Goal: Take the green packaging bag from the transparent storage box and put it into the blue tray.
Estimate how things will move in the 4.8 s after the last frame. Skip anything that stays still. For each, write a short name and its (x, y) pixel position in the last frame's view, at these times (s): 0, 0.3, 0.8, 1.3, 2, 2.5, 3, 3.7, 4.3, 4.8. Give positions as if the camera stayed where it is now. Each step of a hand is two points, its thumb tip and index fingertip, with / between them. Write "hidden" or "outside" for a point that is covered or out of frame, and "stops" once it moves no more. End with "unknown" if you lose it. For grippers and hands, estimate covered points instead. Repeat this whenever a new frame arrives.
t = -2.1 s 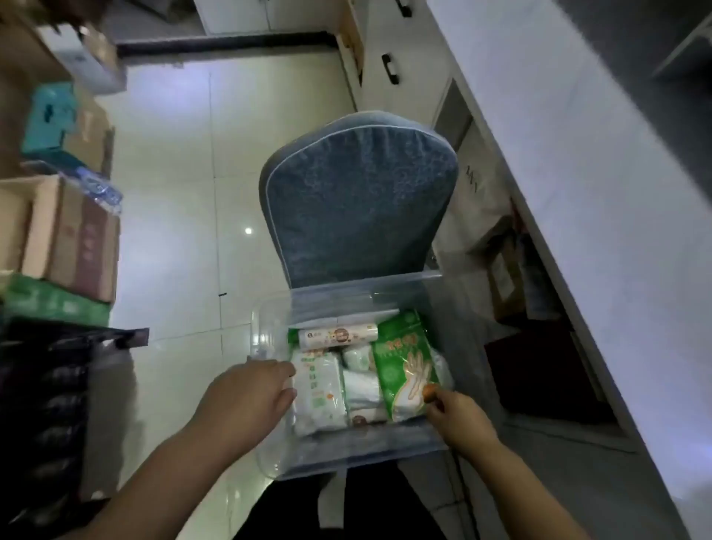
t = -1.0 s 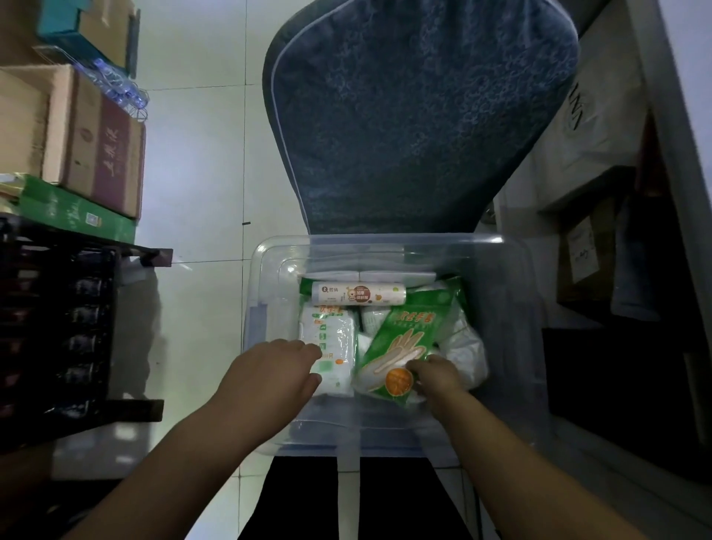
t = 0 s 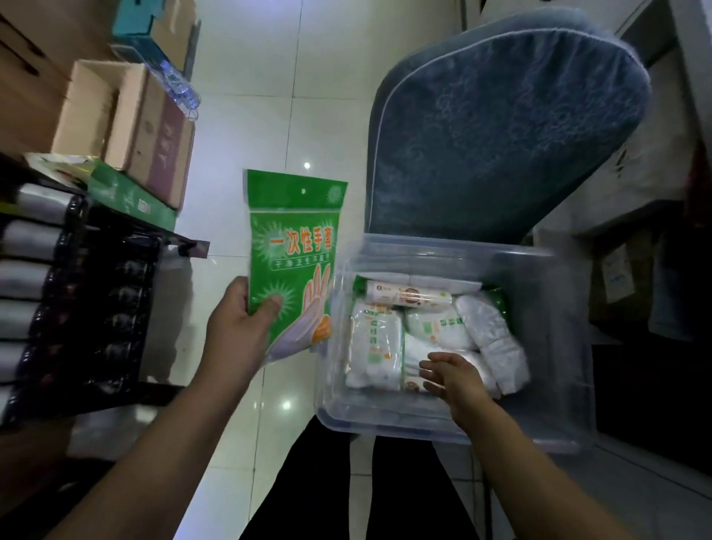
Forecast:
green disposable glove pack: (293, 262) (280, 291) (290, 299) (357, 256) outside hidden hidden hidden hidden hidden
green glove pack with white back: (375, 345) (375, 345) (373, 342) (416, 277) (699, 501) outside hidden hidden hidden hidden
left hand: (278, 295)/(279, 289) (265, 323)/(267, 314) (263, 328)/(265, 323) (352, 300)/(363, 283) outside unknown
right hand: (428, 366)/(428, 360) (392, 370)/(393, 370) (380, 355)/(386, 361) (417, 364)/(424, 338) outside unknown

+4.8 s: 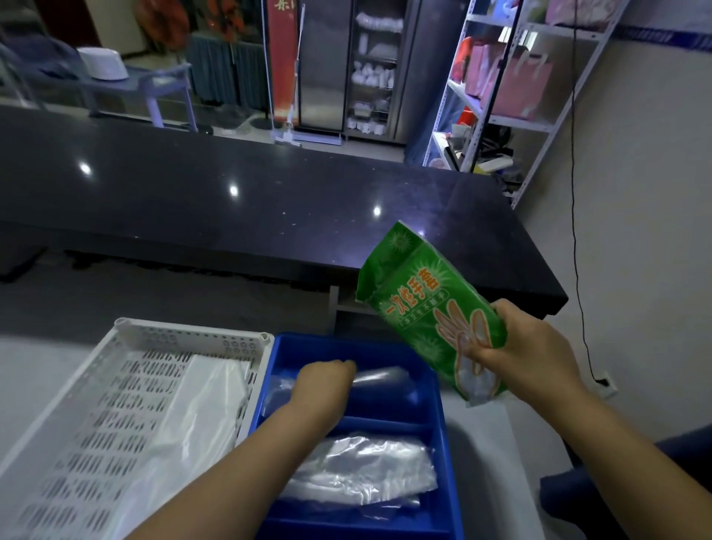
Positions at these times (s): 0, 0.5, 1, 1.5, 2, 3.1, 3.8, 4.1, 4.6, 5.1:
green glove pack with white back: (434, 312) (339, 364) (335, 372) (332, 373) (349, 363) stops
loose clear plastic gloves: (358, 383) (206, 476) (183, 496) (196, 482) (338, 405) (345, 404) stops
left hand: (328, 385)/(340, 375) (275, 506)/(281, 489) (256, 527)/(266, 498) (270, 518)/(280, 491) (346, 396)/(342, 386) (310, 387)/(313, 389) (285, 416)/(299, 400) (315, 414)/(328, 400) (211, 437)/(217, 423) outside
right hand: (458, 346)/(484, 336) (374, 370)/(378, 347) (351, 370)/(354, 324) (358, 372)/(360, 336) (362, 398)/(356, 390) (379, 388)/(375, 364) (384, 386)/(379, 377) (405, 369)/(400, 366) (346, 424)/(339, 425) (203, 524)/(197, 526)

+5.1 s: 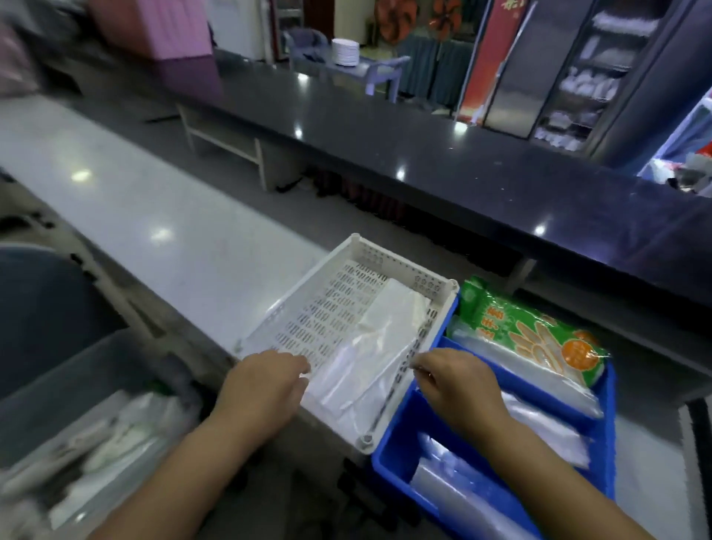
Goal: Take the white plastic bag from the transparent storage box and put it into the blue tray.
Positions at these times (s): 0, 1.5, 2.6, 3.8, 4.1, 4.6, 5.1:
bundle of translucent plastic bags: hidden (47, 451) (79, 469) outside outside outside outside
bundle of translucent plastic bags: hidden (85, 396) (85, 396) (114, 415) (90, 428) outside outside
left hand: (305, 372)/(311, 362) outside outside outside outside outside outside
right hand: (418, 371)/(412, 372) (76, 419)/(79, 424) (96, 453)/(103, 453) (125, 426)/(139, 401) (104, 429)/(114, 422) outside outside

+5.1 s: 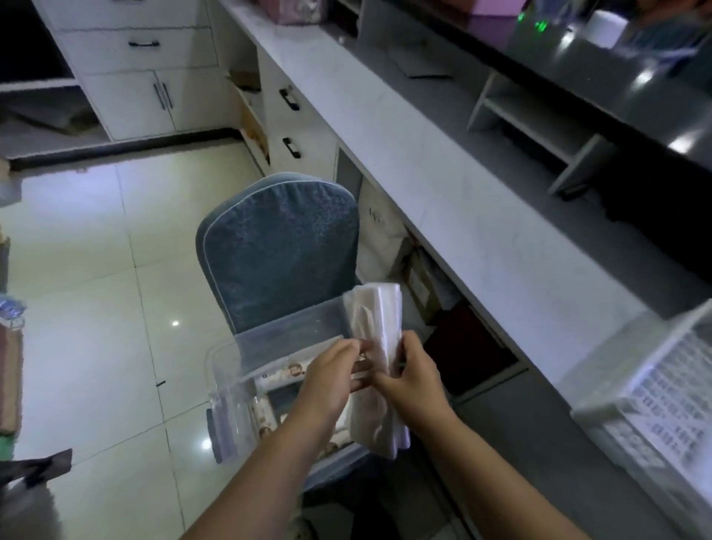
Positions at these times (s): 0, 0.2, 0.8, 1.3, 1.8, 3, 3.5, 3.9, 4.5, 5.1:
bundle of translucent plastic bags: (392, 370) (475, 392) outside outside outside outside outside outside outside outside
bundle of translucent plastic bags: (375, 367) (463, 394) outside outside outside outside outside outside outside outside
left hand: (358, 347)/(377, 344) (430, 361)/(429, 350) outside outside outside outside outside outside outside outside
right hand: (366, 371)/(381, 349) (451, 387)/(464, 369) outside outside outside outside outside outside outside outside

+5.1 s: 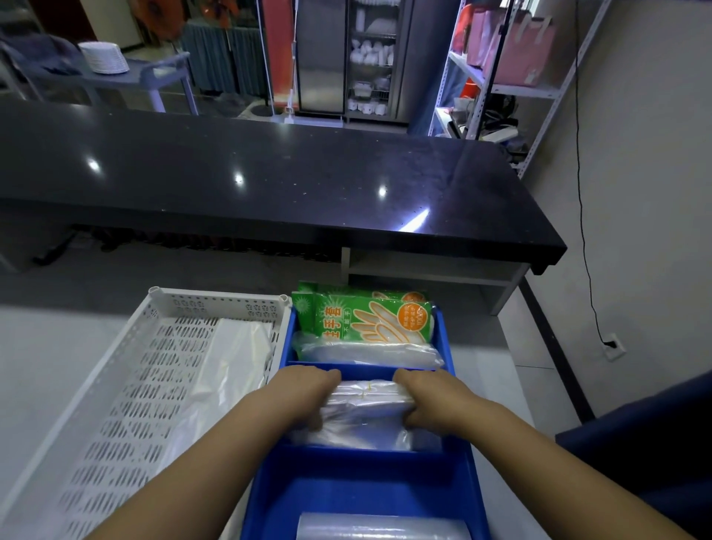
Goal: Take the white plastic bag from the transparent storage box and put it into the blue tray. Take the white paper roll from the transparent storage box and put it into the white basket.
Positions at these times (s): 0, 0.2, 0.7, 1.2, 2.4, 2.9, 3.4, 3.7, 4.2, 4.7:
left hand: (313, 419)/(323, 389) (311, 409)/(325, 372) (306, 421)/(324, 384) (300, 407)/(322, 381) unknown
right hand: (403, 421)/(394, 393) (402, 421)/(392, 373) (405, 419)/(403, 395) (402, 429)/(398, 411) outside outside outside outside outside outside

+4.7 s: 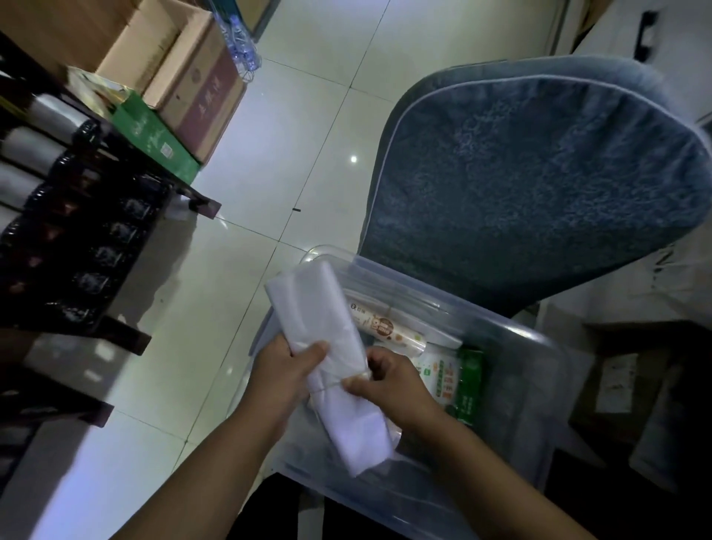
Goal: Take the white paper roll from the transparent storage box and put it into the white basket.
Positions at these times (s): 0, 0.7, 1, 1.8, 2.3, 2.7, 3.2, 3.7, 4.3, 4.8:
thick folded white bag bundle: (330, 367) (271, 344) (277, 343) (313, 356) (359, 380) outside hidden outside outside outside
flat folded white bag bundle: (412, 323) (412, 323) (425, 344) (405, 346) (507, 398) outside hidden hidden hidden hidden
left hand: (325, 343)/(322, 333) (272, 339)/(265, 329) (279, 344)/(276, 337) (313, 344)/(312, 337) (366, 345)/(359, 353) outside unknown
right hand: (341, 382)/(343, 369) (391, 341)/(390, 300) (386, 340)/(387, 333) (410, 354)/(406, 346) (532, 425)/(532, 434) unknown

